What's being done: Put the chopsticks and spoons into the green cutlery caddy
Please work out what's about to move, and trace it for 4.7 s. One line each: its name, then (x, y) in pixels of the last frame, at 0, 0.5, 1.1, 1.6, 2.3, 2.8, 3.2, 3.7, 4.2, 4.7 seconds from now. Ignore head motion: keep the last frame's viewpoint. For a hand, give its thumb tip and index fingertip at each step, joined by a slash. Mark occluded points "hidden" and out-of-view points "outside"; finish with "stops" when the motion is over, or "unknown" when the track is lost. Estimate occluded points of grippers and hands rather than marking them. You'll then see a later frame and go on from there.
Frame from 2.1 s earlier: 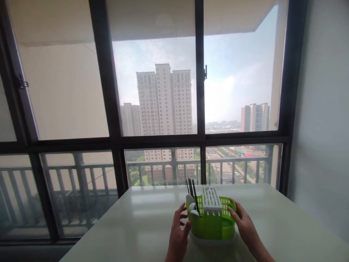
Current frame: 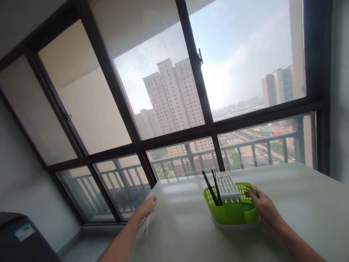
bundle of black chopsticks: (213, 188) (213, 188) (213, 188) (216, 186) (173, 171) (168, 194) (169, 197) (170, 200) (168, 217) (162, 220)

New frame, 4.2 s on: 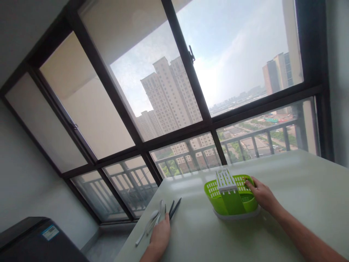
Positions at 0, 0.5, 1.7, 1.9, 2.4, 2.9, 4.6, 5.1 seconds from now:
green cutlery caddy: (231, 195) (231, 195) (192, 176) (172, 179) (168, 181) (163, 181) stops
bundle of black chopsticks: (173, 211) (166, 214) stops
left hand: (168, 226)/(168, 217) (164, 235)/(161, 228) (184, 174)/(175, 164) (167, 175)/(158, 168) (167, 172)/(159, 168) (240, 223)/(239, 207) (235, 215)/(237, 204) (169, 222)/(165, 226)
right hand: (246, 182)/(243, 180) (246, 182)/(243, 180) (240, 187)/(237, 181) (240, 186)/(238, 182) (241, 184)/(238, 182) (241, 210)/(233, 197) (242, 211)/(235, 200) (239, 203)/(237, 199)

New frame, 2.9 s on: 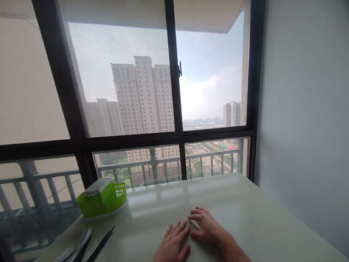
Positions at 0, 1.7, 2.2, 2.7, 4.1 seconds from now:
bundle of black chopsticks: (98, 247) (98, 247) (98, 247) (104, 256) (210, 230)
left hand: (190, 249)/(192, 229) (186, 241)/(190, 227) outside outside (216, 260)/(215, 252)
right hand: (193, 234)/(188, 219) (193, 234)/(189, 221) (192, 225)/(191, 220) (192, 223)/(192, 221) (201, 218)/(206, 230)

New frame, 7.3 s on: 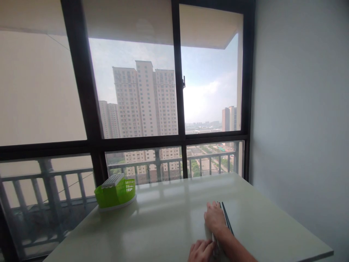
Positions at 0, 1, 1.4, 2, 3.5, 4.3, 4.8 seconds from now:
green cutlery caddy: (116, 193) (116, 193) (119, 193) (159, 187) (196, 182) stops
bunch of white spoons: (215, 240) (213, 229) stops
pair of black chopsticks: hidden hidden hidden hidden hidden (232, 229) (229, 208)
left hand: outside/(217, 244) (111, 200)/(98, 200) (118, 186)/(103, 183) (156, 179)/(148, 174) (194, 191)/(192, 175) (165, 210)/(168, 212) (170, 211)/(171, 213)
right hand: (208, 212)/(207, 210) (225, 201)/(226, 200) (228, 200)/(230, 201) (226, 199)/(227, 201) (225, 203)/(225, 206) (229, 218)/(231, 219) (229, 211)/(228, 211)

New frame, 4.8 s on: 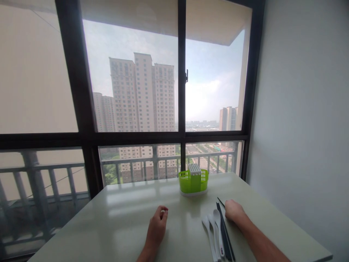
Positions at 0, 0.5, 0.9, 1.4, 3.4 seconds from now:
pair of black chopsticks: (227, 208) (227, 200) (192, 200) (184, 210) (186, 174)
left hand: (167, 211)/(168, 213) (169, 211)/(169, 214) (179, 220)/(179, 210) (180, 225)/(185, 228) (176, 224)/(180, 224)
right hand: (227, 212)/(226, 211) (230, 203)/(228, 204) (195, 201)/(192, 199) (186, 214)/(182, 211) (190, 156)/(190, 158)

